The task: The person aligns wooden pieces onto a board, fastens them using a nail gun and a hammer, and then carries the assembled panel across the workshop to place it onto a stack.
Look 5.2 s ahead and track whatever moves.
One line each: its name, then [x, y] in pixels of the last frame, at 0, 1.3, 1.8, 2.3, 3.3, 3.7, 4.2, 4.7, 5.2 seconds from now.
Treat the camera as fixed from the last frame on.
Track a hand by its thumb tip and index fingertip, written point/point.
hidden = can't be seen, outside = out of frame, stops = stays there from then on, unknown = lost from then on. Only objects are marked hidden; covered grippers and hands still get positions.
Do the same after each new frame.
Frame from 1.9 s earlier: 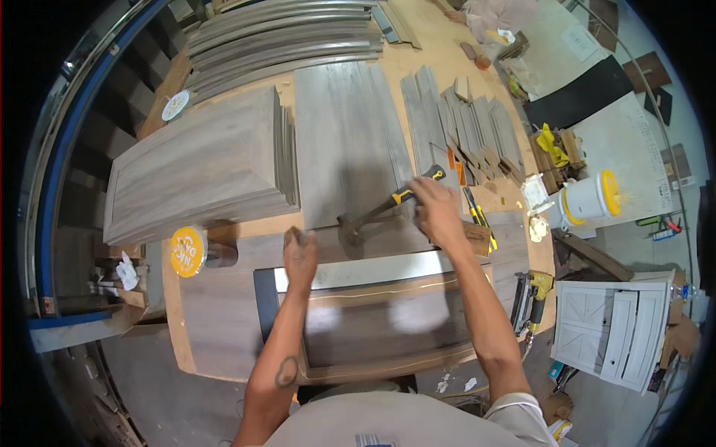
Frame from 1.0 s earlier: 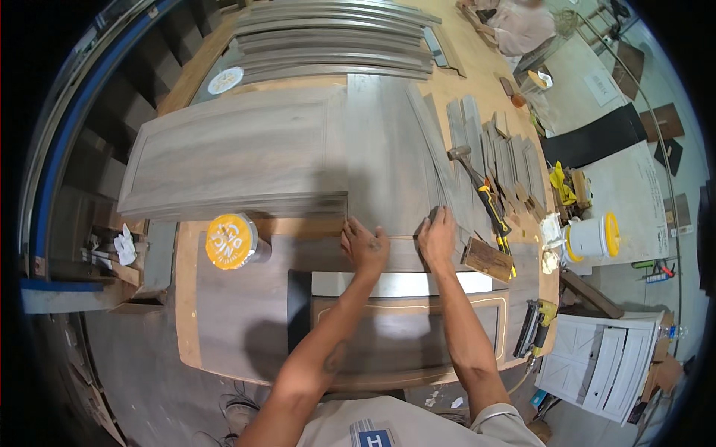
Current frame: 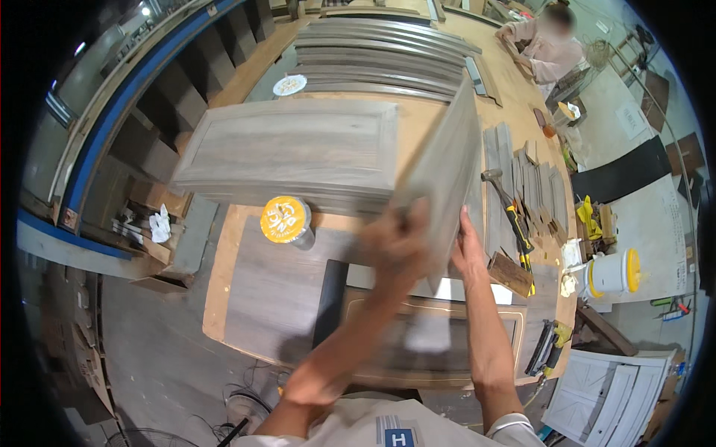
grey wood-grain board: [442, 179] [429, 343] [466, 355] [467, 353] [424, 341] [427, 340] [434, 346] [434, 347] [428, 349]
left hand: [420, 209]/[409, 208] [342, 386]/[343, 379] [381, 410]/[388, 399] [385, 395]/[396, 385] [336, 386]/[345, 376] [339, 384]/[349, 381] [330, 381]/[335, 383] [328, 381]/[333, 383] [323, 384]/[328, 388]
right hand: [468, 210]/[450, 209] [524, 382]/[515, 371] [539, 407]/[549, 396] [550, 403]/[547, 394] [524, 373]/[516, 362] [523, 372]/[514, 361] [509, 374]/[499, 369] [505, 376]/[492, 373] [502, 376]/[486, 379]

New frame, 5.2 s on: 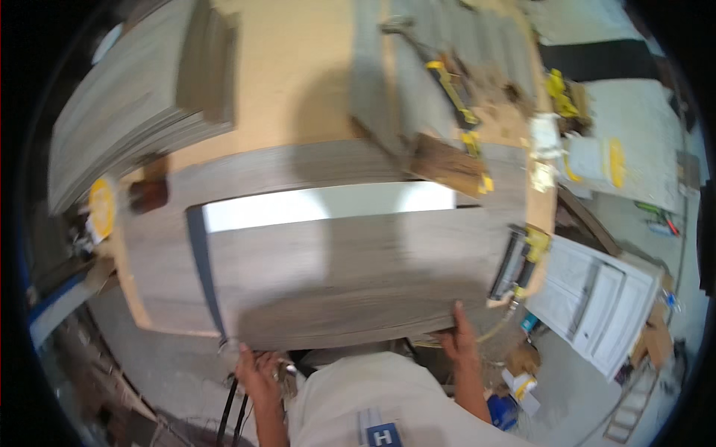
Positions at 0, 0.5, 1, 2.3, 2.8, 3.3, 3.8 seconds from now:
grey wood-grain board: [356, 277] [357, 276] [376, 267] [347, 274] [349, 263] [362, 261] [355, 252]
left hand: [242, 346]/[254, 344] [254, 346]/[268, 344] [243, 340]/[264, 330] [255, 331]/[237, 334] [261, 329]/[236, 332] [253, 325]/[232, 319] [262, 272]/[241, 265]
right hand: [461, 304]/[444, 302] [471, 316]/[453, 325] [471, 314]/[485, 293] [513, 256]/[530, 240] [493, 264]/[501, 248] [497, 254]/[504, 241] [498, 236]/[508, 226]

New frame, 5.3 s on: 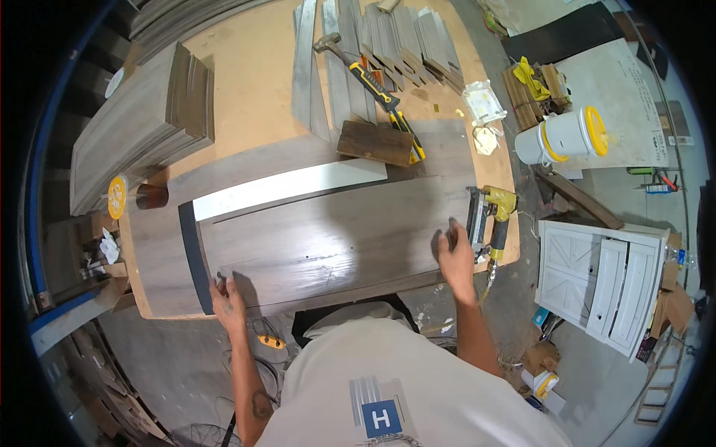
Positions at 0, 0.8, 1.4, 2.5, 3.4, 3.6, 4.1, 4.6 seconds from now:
grey wood-grain board: [330, 246] [332, 245] [329, 247] [330, 247] [334, 244] [330, 245] [314, 246] [292, 263]
left hand: [229, 278]/[214, 277] [219, 260]/[205, 266] [234, 296]/[220, 299] [238, 300]/[224, 302] [217, 229]/[205, 234] [216, 230]/[205, 235] [256, 313]/[253, 319] [252, 312]/[257, 314]
right hand: [443, 235]/[455, 223] [443, 216]/[455, 206] [448, 253]/[460, 243] [450, 260]/[462, 251] [445, 188]/[454, 181] [443, 187]/[453, 180] [258, 211]/[255, 193] [220, 224]/[222, 210]

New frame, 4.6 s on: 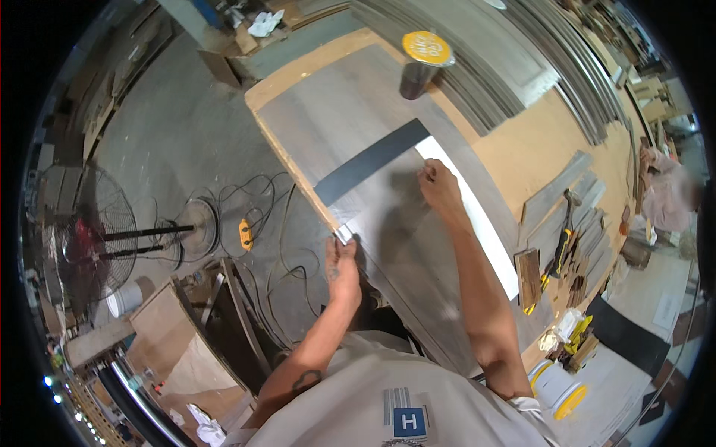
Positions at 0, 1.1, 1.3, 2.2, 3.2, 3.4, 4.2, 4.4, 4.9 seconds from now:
grey wood-grain board: [420, 263] [433, 264] [436, 276] [440, 287] [441, 287] [442, 287] [433, 285] [436, 281] [437, 286]
left hand: [349, 242]/[332, 240] [395, 300]/[372, 290] [417, 324]/[391, 309] [414, 325]/[412, 315] [444, 371]/[442, 362] [445, 370]/[441, 362] [421, 343]/[422, 335] [423, 346]/[425, 337] [409, 323]/[410, 327]
right hand: [420, 172]/[427, 166] [461, 230]/[466, 218] [475, 252]/[478, 240] [478, 250]/[482, 239] [510, 320]/[515, 310] [510, 319]/[515, 310] [497, 295]/[504, 285] [498, 293]/[506, 283] [487, 262]/[496, 253]

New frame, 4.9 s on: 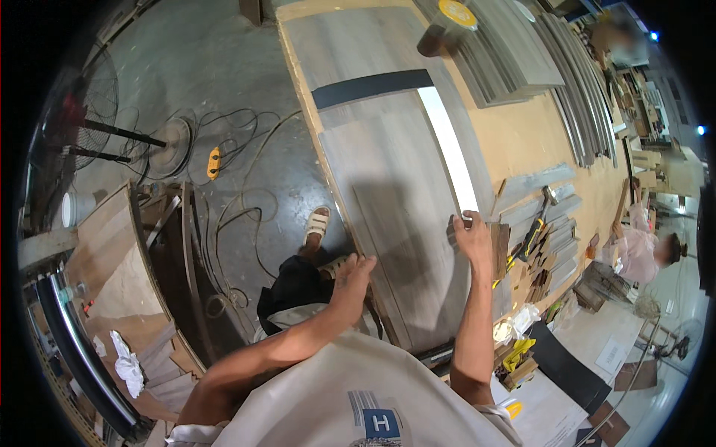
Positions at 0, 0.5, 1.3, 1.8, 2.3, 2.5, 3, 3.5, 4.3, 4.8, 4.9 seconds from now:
grey wood-grain board: [403, 229] [400, 219] [398, 196] [393, 185] [412, 232] [414, 230] [409, 238] [361, 217] [354, 223] [355, 230] [354, 230]
yellow pneumatic nail gun: [429, 355] [429, 355] [429, 355] [429, 355] [429, 355] [429, 355] [429, 355] [429, 355] [435, 380] stops
left hand: [365, 260]/[365, 266] [356, 227]/[347, 231] [331, 158]/[322, 166] [339, 120]/[325, 106] [381, 117]/[377, 92] [376, 114]/[368, 89] [366, 108]/[357, 86] [361, 98]/[349, 81] [332, 91]/[325, 85] [326, 86]/[320, 83] [325, 85]/[320, 82]
right hand: [459, 218]/[468, 215] [452, 192]/[463, 188] [425, 129]/[437, 129] [441, 149]/[453, 149] [434, 314]/[447, 326] [435, 316]/[445, 327] [442, 327]/[443, 331] [445, 342]/[450, 347] [445, 375]/[440, 378] [452, 379]/[447, 378] [450, 372]/[446, 373]

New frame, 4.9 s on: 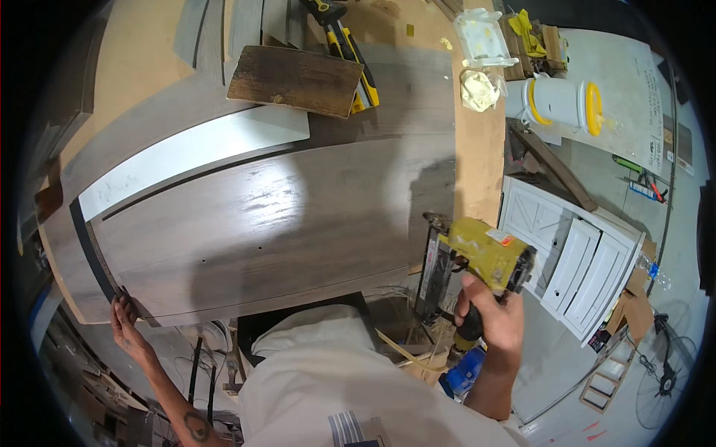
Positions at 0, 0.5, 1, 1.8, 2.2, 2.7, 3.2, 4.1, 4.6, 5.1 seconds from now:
grey wood-grain board: [263, 229] [265, 236] [266, 240] [197, 240] [118, 259] [117, 251] [117, 249] [141, 289] stops
yellow pneumatic nail gun: [475, 263] [448, 251] [448, 251] [337, 296] [137, 301] [112, 300] [113, 300] [112, 299] [142, 342] [156, 348]
left hand: [117, 307]/[117, 297] [108, 308]/[113, 301] [108, 310]/[113, 303] [129, 298]/[132, 288] [145, 303]/[137, 292] [151, 299]/[141, 291] [151, 299]/[140, 291] [142, 327]/[132, 318] [176, 332]/[162, 321] [200, 304]/[175, 311]
right hand: [466, 277]/[465, 276] [440, 264]/[443, 259] [439, 265]/[444, 258] [346, 319]/[354, 299] [147, 322]/[156, 311] [120, 314]/[128, 302] [123, 314]/[130, 301] [126, 315]/[130, 305] [162, 363]/[165, 340] [173, 366]/[173, 351]

